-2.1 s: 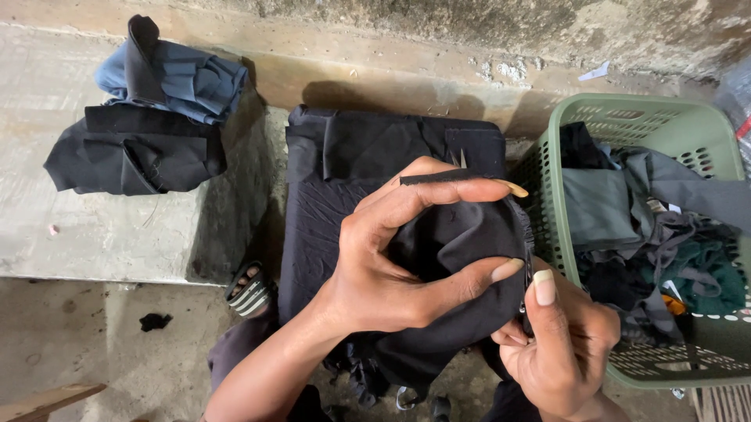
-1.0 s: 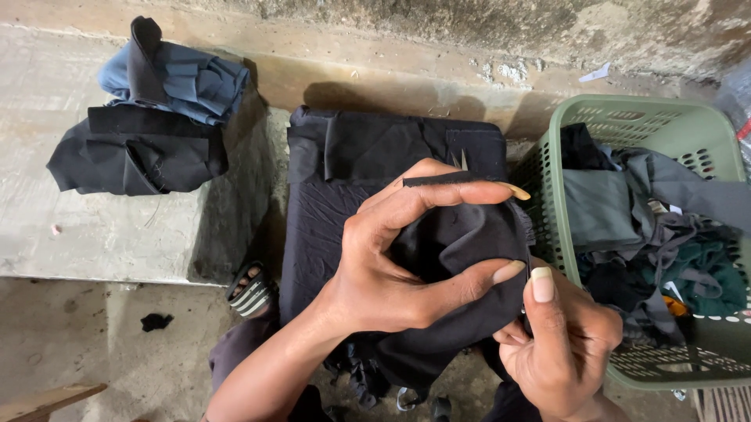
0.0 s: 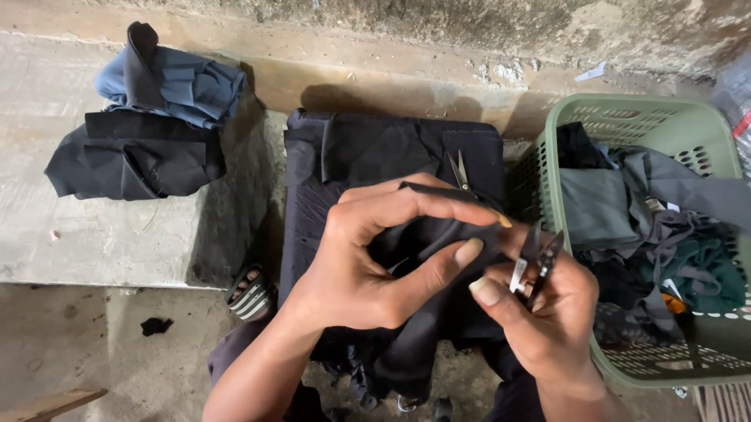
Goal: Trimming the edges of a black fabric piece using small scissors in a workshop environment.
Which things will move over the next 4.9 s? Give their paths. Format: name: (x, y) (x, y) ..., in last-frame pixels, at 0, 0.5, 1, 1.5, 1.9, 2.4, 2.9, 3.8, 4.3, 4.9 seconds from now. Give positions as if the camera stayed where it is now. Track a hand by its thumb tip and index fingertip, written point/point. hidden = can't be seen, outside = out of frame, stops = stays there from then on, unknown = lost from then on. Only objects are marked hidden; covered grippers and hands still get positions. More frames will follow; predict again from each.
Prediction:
black fabric piece: (432, 244) (446, 264) (451, 241) (446, 241) (448, 241) (447, 241) (448, 241) (452, 243) (464, 258) (463, 248)
small black thread snips: (535, 267) (566, 270) (560, 284) (560, 291) (548, 293) (516, 293) (517, 290) (522, 290) (565, 288) (560, 278)
left hand: (474, 244)/(486, 216) (442, 203)/(453, 190) (486, 254)/(467, 146) (476, 256)/(444, 121) (482, 265)/(442, 125) (489, 262)/(436, 127) (494, 259)/(439, 131) (494, 262)/(450, 134) (503, 278)/(489, 170) (493, 268)/(476, 164)
right hand: (479, 282)/(488, 227) (504, 267)/(507, 265) (495, 273)/(493, 273) (487, 284)/(500, 268) (607, 300)/(495, 266) (530, 296)/(518, 334) (529, 289)/(522, 337) (537, 283)/(536, 329) (523, 286)/(513, 288) (577, 249)/(544, 281)

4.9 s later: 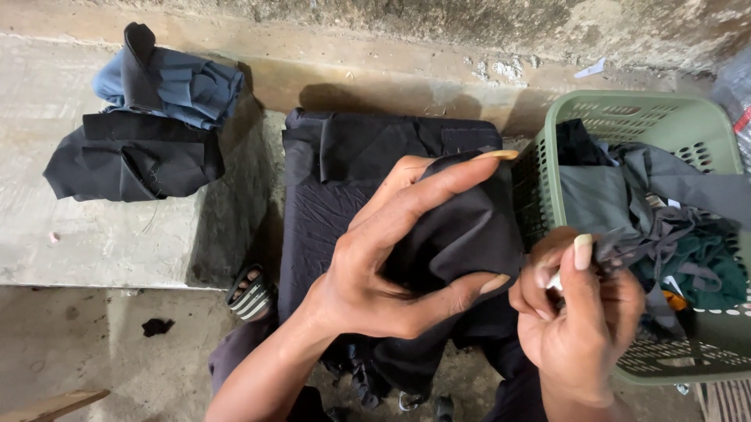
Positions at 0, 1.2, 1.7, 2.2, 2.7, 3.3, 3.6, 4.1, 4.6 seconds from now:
black fabric piece: (460, 249) (459, 248) (461, 247) (464, 249) (464, 251) (465, 251) (465, 249) (451, 288) (454, 294)
small black thread snips: (559, 277) (521, 290) (522, 289) (525, 289) (525, 291) (525, 290) (527, 287) (543, 290) (555, 288)
left hand: (491, 268)/(472, 164) (496, 262)/(467, 159) (497, 262)/(467, 159) (500, 266)/(470, 162) (503, 266)/(472, 162) (503, 268)/(471, 161) (502, 264)/(467, 157) (476, 233)/(460, 165) (490, 241)/(464, 200)
right hand: (576, 248)/(543, 281) (537, 283)/(533, 338) (535, 282)/(532, 340) (535, 282)/(534, 341) (535, 282)/(535, 343) (534, 281)/(533, 342) (547, 282)/(534, 338) (504, 272)/(511, 288) (515, 267)/(521, 275)

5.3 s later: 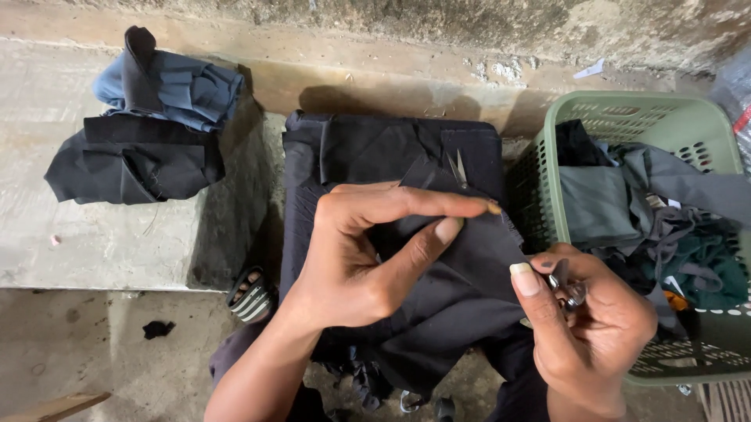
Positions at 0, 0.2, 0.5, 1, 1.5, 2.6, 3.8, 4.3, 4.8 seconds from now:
black fabric piece: (458, 281) (456, 300) (458, 254) (459, 255) stops
small black thread snips: (564, 286) (561, 289) (558, 296) (525, 288) (524, 289) (524, 290) (522, 290) (522, 290) (524, 283)
left hand: (462, 225)/(480, 206) (490, 257)/(481, 202) (501, 266)/(486, 201) (500, 274)/(498, 211) (500, 276)/(502, 215) (501, 273)/(503, 210) (501, 276)/(502, 213) (500, 276)/(504, 212) (504, 277)/(510, 214)
right hand: (522, 266)/(529, 271) (520, 271)/(527, 275) (518, 279)/(529, 285) (544, 281)/(503, 292) (539, 281)/(544, 336) (535, 281)/(538, 339) (534, 279)/(536, 342) (533, 279)/(532, 340) (536, 277)/(538, 337)

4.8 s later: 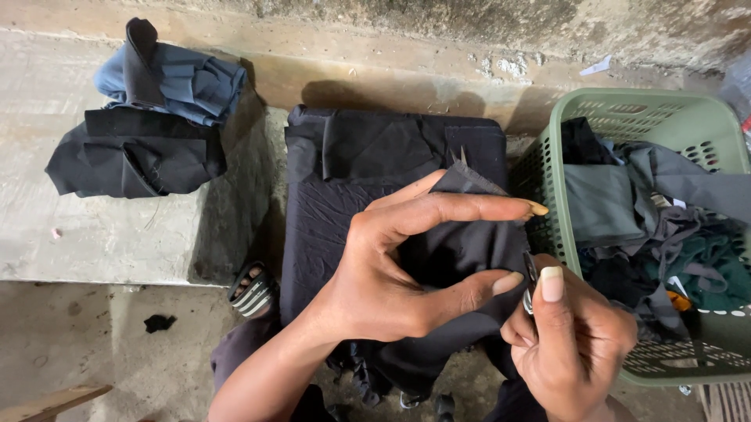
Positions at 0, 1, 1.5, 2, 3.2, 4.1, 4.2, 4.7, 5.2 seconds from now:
right hand: (543, 277)/(544, 338) (545, 275)/(543, 338) (544, 274)/(546, 339) (544, 274)/(541, 340) (545, 275)/(536, 340) (541, 275)/(533, 338) (542, 275)/(536, 340) (541, 274)/(528, 329) (557, 276)/(542, 344)

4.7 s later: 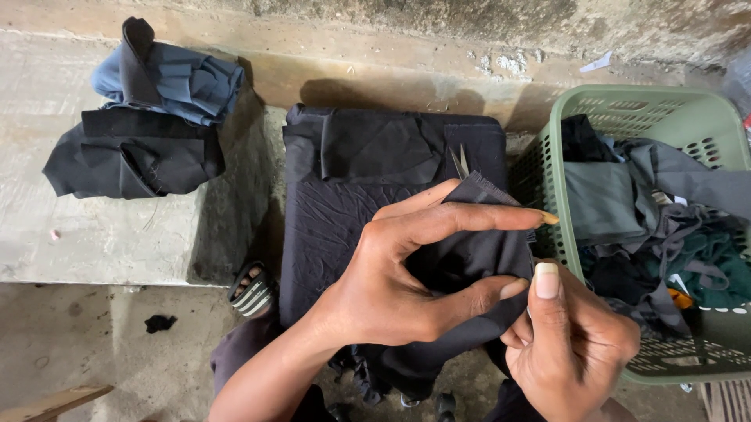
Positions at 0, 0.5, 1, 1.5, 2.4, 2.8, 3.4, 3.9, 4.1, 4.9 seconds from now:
black fabric piece: (479, 263) (476, 260) (474, 271) (480, 270) (463, 257) (459, 288) (462, 302) (479, 251) stops
small black thread snips: (532, 285) (539, 287) (567, 281) (568, 259) (564, 273) (567, 275) (568, 296) (558, 293) (535, 293) (532, 290)
left hand: (517, 284)/(530, 219) (514, 279)/(529, 215) (508, 290)/(543, 238) (513, 297)/(543, 236) (497, 276)/(520, 218) (484, 236)/(493, 198) (500, 252)/(488, 196) (512, 275)/(502, 207) (511, 277)/(506, 211) (514, 266)/(508, 200)
right hand: (539, 274)/(527, 329) (556, 276)/(541, 344) (521, 263)/(519, 284) (539, 266)/(548, 279) (509, 267)/(504, 263) (516, 256)/(517, 273) (522, 265)/(527, 275) (585, 298)/(526, 282) (568, 278)/(530, 322) (544, 284)/(533, 339)

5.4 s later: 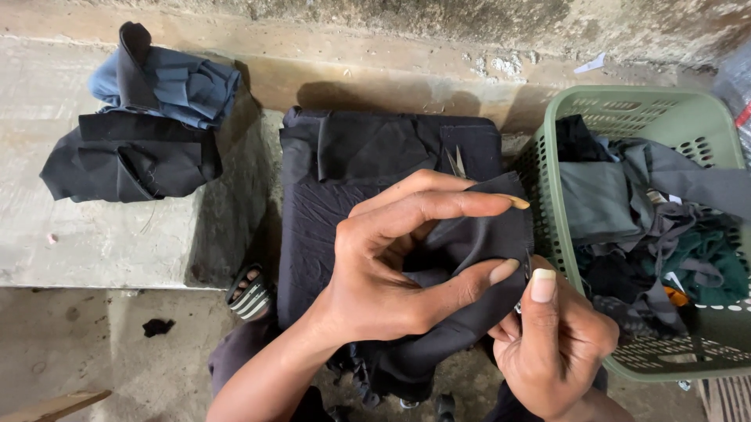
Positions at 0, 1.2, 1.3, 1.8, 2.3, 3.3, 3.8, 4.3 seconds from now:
small black thread snips: (524, 287) (526, 290) (526, 289) (527, 289) (535, 284) (538, 279) stops
left hand: (506, 266)/(497, 202) (509, 268)/(498, 200) (509, 269)/(498, 201) (511, 269)/(501, 202) (510, 276)/(511, 216) (517, 279)/(516, 214) stops
right hand: (532, 279)/(528, 338) (532, 280)/(533, 341) (534, 278)/(532, 341) (536, 277)/(533, 342) (546, 283)/(536, 342) (544, 278)/(545, 343) stops

